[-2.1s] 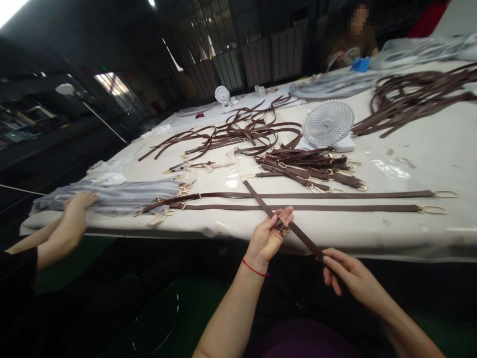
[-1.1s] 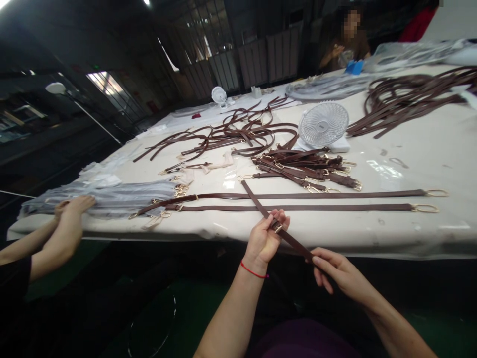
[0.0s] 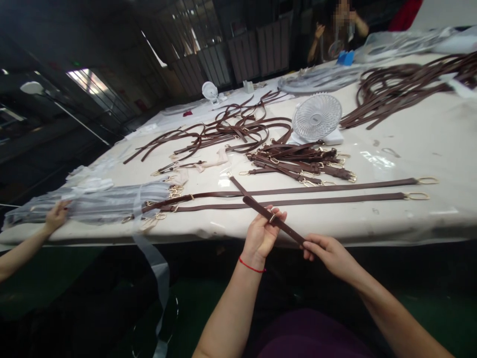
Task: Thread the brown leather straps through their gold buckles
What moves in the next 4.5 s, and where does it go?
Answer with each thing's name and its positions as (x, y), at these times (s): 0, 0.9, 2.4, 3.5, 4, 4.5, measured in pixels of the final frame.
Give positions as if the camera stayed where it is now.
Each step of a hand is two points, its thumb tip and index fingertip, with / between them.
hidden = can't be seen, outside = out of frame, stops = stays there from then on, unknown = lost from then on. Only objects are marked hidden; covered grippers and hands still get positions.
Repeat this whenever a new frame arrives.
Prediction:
long brown leather strap: (287, 230) (283, 220) (305, 251) (313, 252) (317, 255) (302, 243)
short brown strap with gold buckle: (244, 193) (265, 203) (264, 207) (259, 206) stops
left hand: (274, 213)/(272, 209) (286, 219)/(284, 212) (288, 225)/(287, 211) (278, 215)/(284, 216) (275, 213)/(281, 215) (284, 222)/(286, 219)
right hand: (302, 242)/(303, 253) (295, 234)/(294, 245) (289, 205)/(293, 208) (301, 229)/(313, 244) (301, 236)/(313, 251) (293, 219)/(294, 227)

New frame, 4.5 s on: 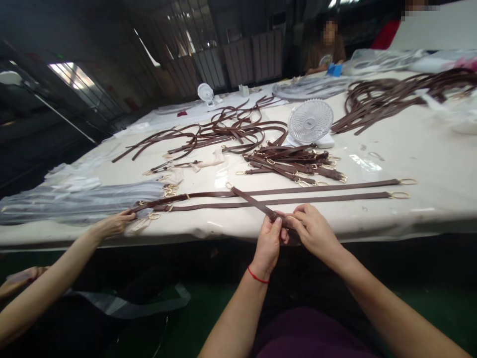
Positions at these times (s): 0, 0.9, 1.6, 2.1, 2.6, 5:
long brown leather strap: (300, 239) (317, 249) (316, 254) (323, 251) (323, 255) (285, 191)
short brown strap with gold buckle: (259, 206) (271, 203) (273, 199) (274, 208) (271, 205) (146, 199)
left hand: (283, 218)/(284, 216) (293, 225)/(291, 212) (298, 225)/(296, 217) (269, 203)/(271, 201) (278, 209)/(281, 204) (199, 174)/(201, 171)
right hand: (291, 216)/(292, 224) (282, 218)/(289, 219) (279, 195)/(282, 198) (283, 210)/(290, 218) (281, 210)/(283, 215) (384, 174)/(372, 174)

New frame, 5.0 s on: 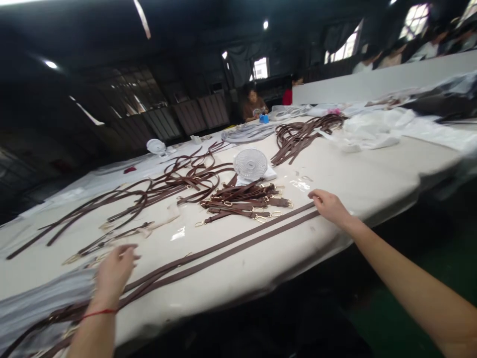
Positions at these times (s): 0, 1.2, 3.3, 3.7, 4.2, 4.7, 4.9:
long brown leather strap: hidden (197, 195) (259, 267) (264, 265) (291, 246) (291, 255) (284, 250)
short brown strap with gold buckle: hidden hidden hidden hidden hidden (233, 191) (194, 198)
left hand: (146, 247)/(147, 243) (187, 202)/(190, 196) (212, 230)/(217, 231) (235, 237)/(243, 241) (248, 216)/(248, 210) (226, 199)/(227, 199) (187, 182)/(193, 190)
right hand: (315, 197)/(308, 198) (284, 226)/(280, 217) (317, 279)/(314, 273) (272, 275)/(277, 288) (294, 256)/(292, 265) (296, 264)/(295, 276) (288, 258)/(285, 269)

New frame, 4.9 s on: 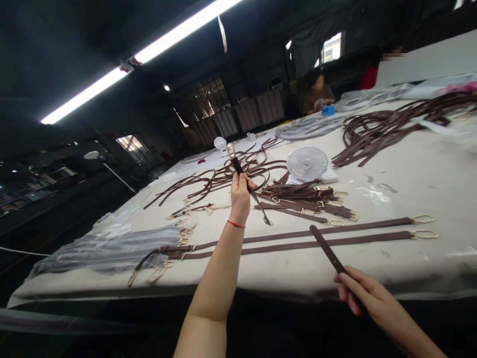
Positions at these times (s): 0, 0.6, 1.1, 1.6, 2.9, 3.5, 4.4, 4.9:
long brown leather strap: (335, 263) (303, 269) (302, 261) (303, 263) (327, 291) (322, 297) (299, 280) (305, 278)
short brown strap with gold buckle: (250, 189) (263, 214) (258, 222) (268, 243) (261, 244) (263, 252) (265, 248) (274, 260)
left hand: (246, 175)/(249, 182) (254, 192)/(253, 201) (262, 220)/(269, 222) (287, 256)/(292, 256) (276, 253)/(279, 260) (269, 254)/(286, 267) (281, 260)/(295, 269) unknown
right hand: (341, 273)/(334, 283) (292, 257)/(291, 268) (300, 260)/(293, 268) (304, 270)/(302, 276) (333, 299)/(335, 313) (331, 306)/(336, 324) (299, 283)/(297, 293) (306, 282)/(305, 300)

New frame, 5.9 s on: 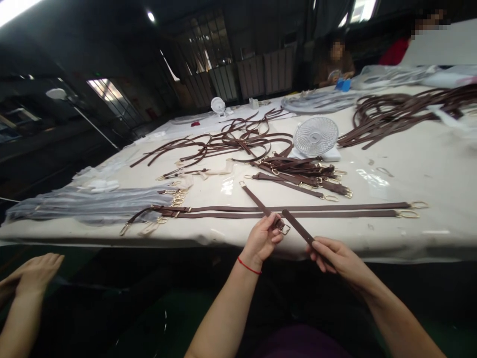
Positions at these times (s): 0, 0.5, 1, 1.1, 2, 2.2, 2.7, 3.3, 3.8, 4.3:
long brown leather strap: (307, 237) (304, 239) (298, 242) (299, 241) (290, 226) (291, 227) (308, 244) (314, 250) (313, 256) (310, 257)
left hand: (277, 213)/(279, 217) (287, 215)/(285, 220) (278, 213)/(275, 218) (277, 212)/(274, 217) (291, 222)/(290, 223) (295, 225)/(292, 224) (298, 225)/(294, 219) (297, 230)/(291, 216) (286, 222)/(290, 219) (270, 211)/(276, 215)
right hand: (310, 241)/(306, 250) (309, 245)/(307, 257) (307, 245)/(309, 248) (308, 245)/(310, 247) (303, 239)/(306, 248) (304, 235)/(301, 240) (283, 218)/(286, 223) (282, 208)/(277, 212) (280, 202)/(284, 213) (296, 229)/(308, 240)

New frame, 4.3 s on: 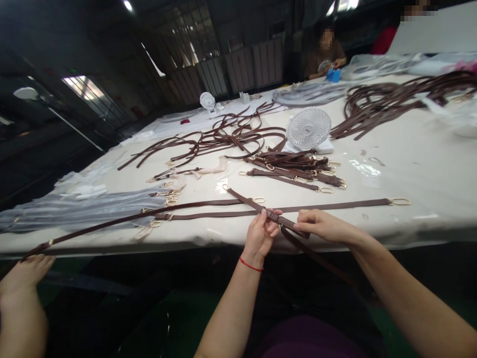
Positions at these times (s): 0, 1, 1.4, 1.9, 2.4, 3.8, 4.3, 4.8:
long brown leather strap: (309, 253) (311, 252) (312, 261) (313, 257) (326, 258) (308, 213) (262, 210) (271, 206)
short brown strap with gold buckle: (256, 206) (273, 201) (280, 200) (273, 204) (282, 214) (180, 197) (169, 202) (156, 208)
left hand: (267, 209)/(273, 212) (283, 222)/(293, 225) (293, 226)/(296, 229) (275, 205)/(279, 206) (271, 202)/(277, 204) (175, 191)/(174, 194) unknown
right hand: (294, 226)/(306, 235) (277, 196)/(284, 199) (274, 187)/(279, 189) (279, 196)/(280, 199) (277, 211)/(284, 221) (402, 223)/(395, 216) (402, 195)/(389, 185) (366, 189)/(353, 185)

